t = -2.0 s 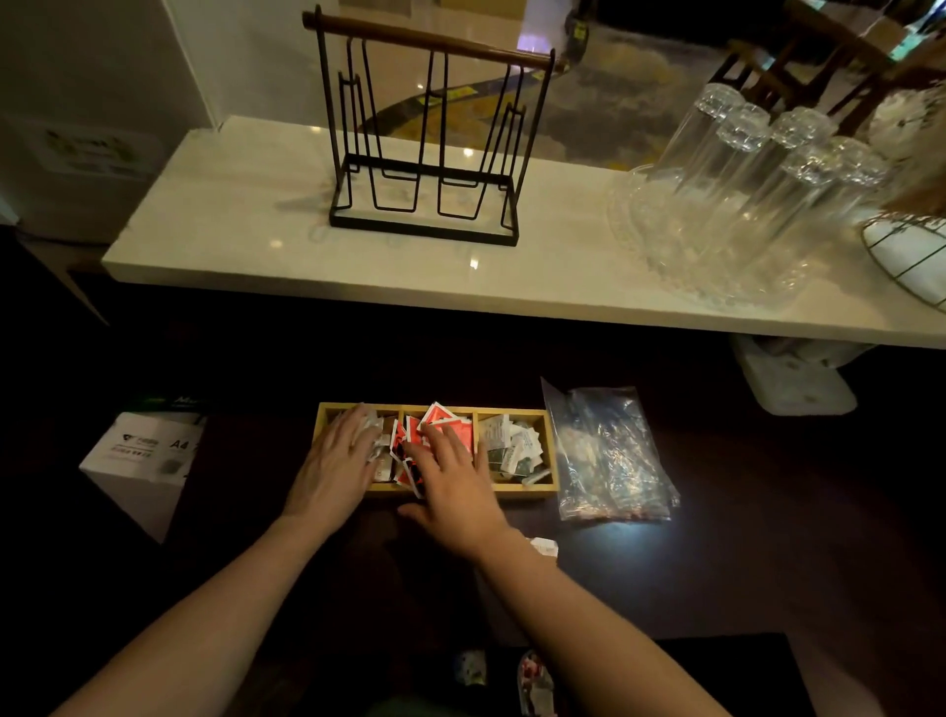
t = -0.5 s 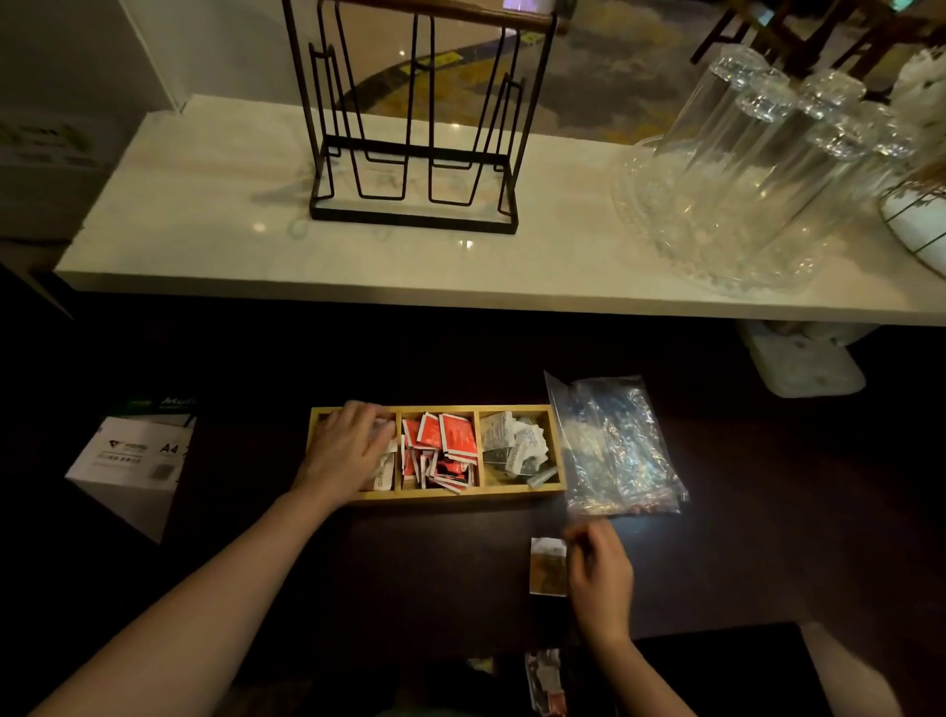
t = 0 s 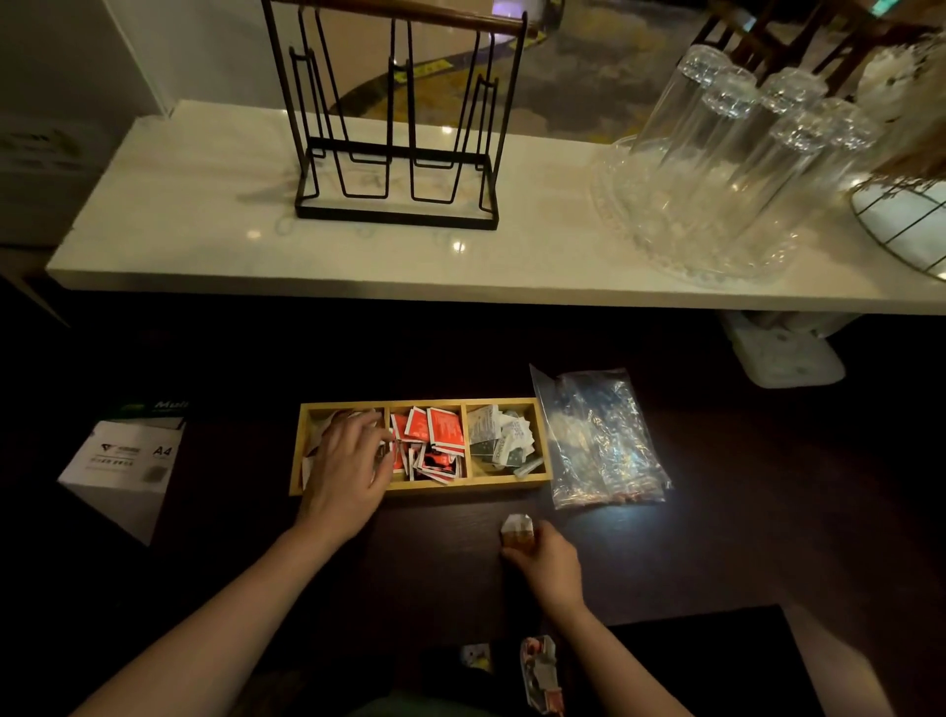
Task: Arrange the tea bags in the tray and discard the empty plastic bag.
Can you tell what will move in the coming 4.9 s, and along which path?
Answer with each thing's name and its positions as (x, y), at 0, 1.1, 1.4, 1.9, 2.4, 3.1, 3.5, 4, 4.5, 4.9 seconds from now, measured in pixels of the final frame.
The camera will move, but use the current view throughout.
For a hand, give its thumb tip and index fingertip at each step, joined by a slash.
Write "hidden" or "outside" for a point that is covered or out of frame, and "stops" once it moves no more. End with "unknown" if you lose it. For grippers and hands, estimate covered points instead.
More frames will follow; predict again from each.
brown and white tea bag: (517, 534) (407, 462) (402, 467) (397, 469) (421, 466) hidden hidden hidden hidden hidden
brown and white tea bag: hidden (571, 430) (556, 430) (515, 439) (457, 451) hidden hidden hidden hidden hidden
clear empty plastic bags: (599, 439) (623, 405) (619, 419) stops
left hand: (389, 452)/(385, 442) (413, 465)/(417, 460) (409, 470)/(412, 468) (403, 471)/(407, 469) (418, 456)/(429, 449) (325, 503)/(318, 459) (323, 487)/(309, 448) (323, 482)/(313, 434) (343, 476)/(333, 444) (345, 472)/(340, 447)
right hand: (503, 548)/(517, 535) (613, 456)/(604, 424) (577, 436)/(554, 408) (570, 431)/(573, 425) (468, 439)/(452, 446) (321, 419)/(324, 402) (313, 427)/(309, 410) (312, 421)/(310, 395) (500, 402)/(488, 391) (554, 441)/(571, 400)

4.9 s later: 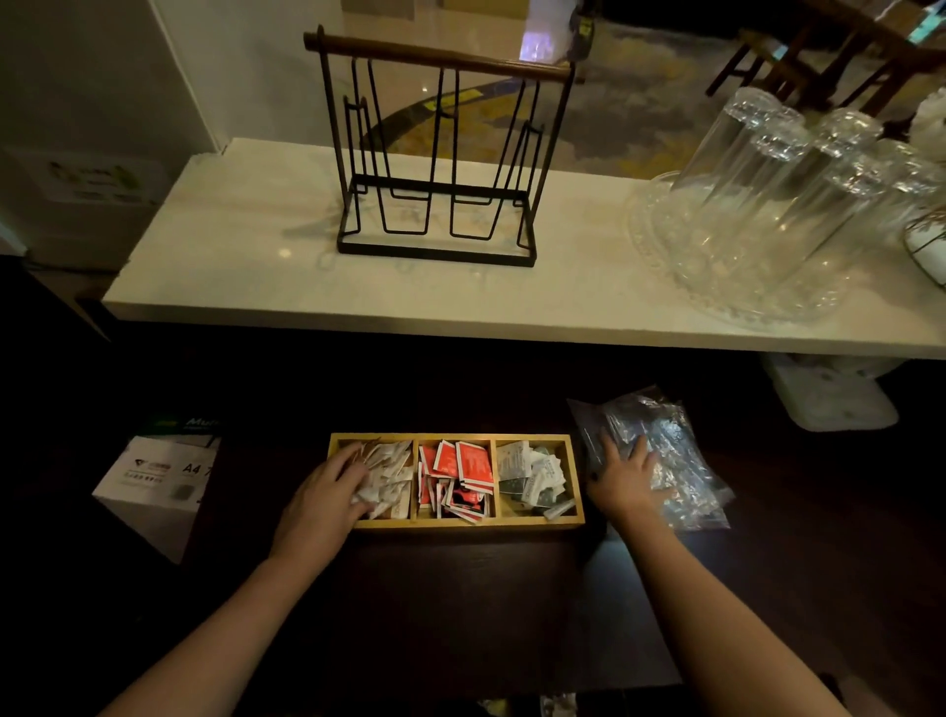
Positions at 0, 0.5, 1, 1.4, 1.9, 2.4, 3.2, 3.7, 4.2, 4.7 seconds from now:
clear empty plastic bags: (655, 460) (645, 442) (586, 433) (500, 477) (474, 474) (458, 479) (466, 482) (470, 482) (461, 504) (459, 531)
clear empty plastic bag: hidden hidden (703, 480) (703, 480) (665, 458) (601, 418) hidden hidden hidden hidden
left hand: (371, 505)/(367, 479) (377, 526)/(376, 472) (443, 486)/(422, 441) (495, 467)/(477, 432) (464, 471)/(446, 443) (449, 472)/(403, 429) (423, 457)/(422, 439) (442, 438)/(401, 390) (363, 414)/(401, 416) (413, 424)/(419, 433)
right hand: (585, 480)/(603, 437) (639, 466)/(625, 453) (581, 460)/(584, 434) (512, 496)/(511, 459) (598, 470)/(598, 453) (606, 422)/(601, 414) (494, 471)/(499, 447) (490, 459)/(486, 453) (483, 481)/(483, 470) (495, 457)/(478, 464)

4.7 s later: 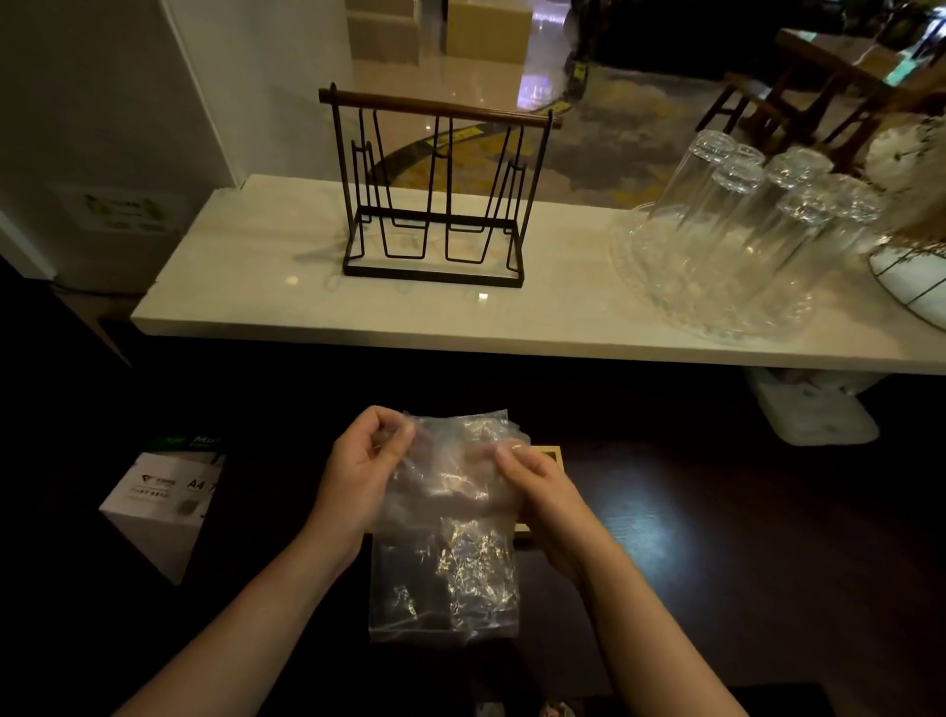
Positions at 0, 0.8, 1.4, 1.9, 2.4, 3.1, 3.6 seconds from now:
clear empty plastic bags: (448, 520) (454, 485) (460, 528) (466, 515) (492, 453) (690, 693) outside
left hand: (408, 426)/(413, 434) (436, 469)/(436, 439) (406, 479)/(431, 484) (432, 547)/(436, 541) (469, 513)/(472, 497) (661, 635)/(659, 623) (674, 633)/(689, 619)
right hand: (482, 456)/(467, 464) (502, 425)/(511, 404) (524, 518)/(523, 524) (514, 483)/(506, 492) (458, 505)/(448, 515) outside outside

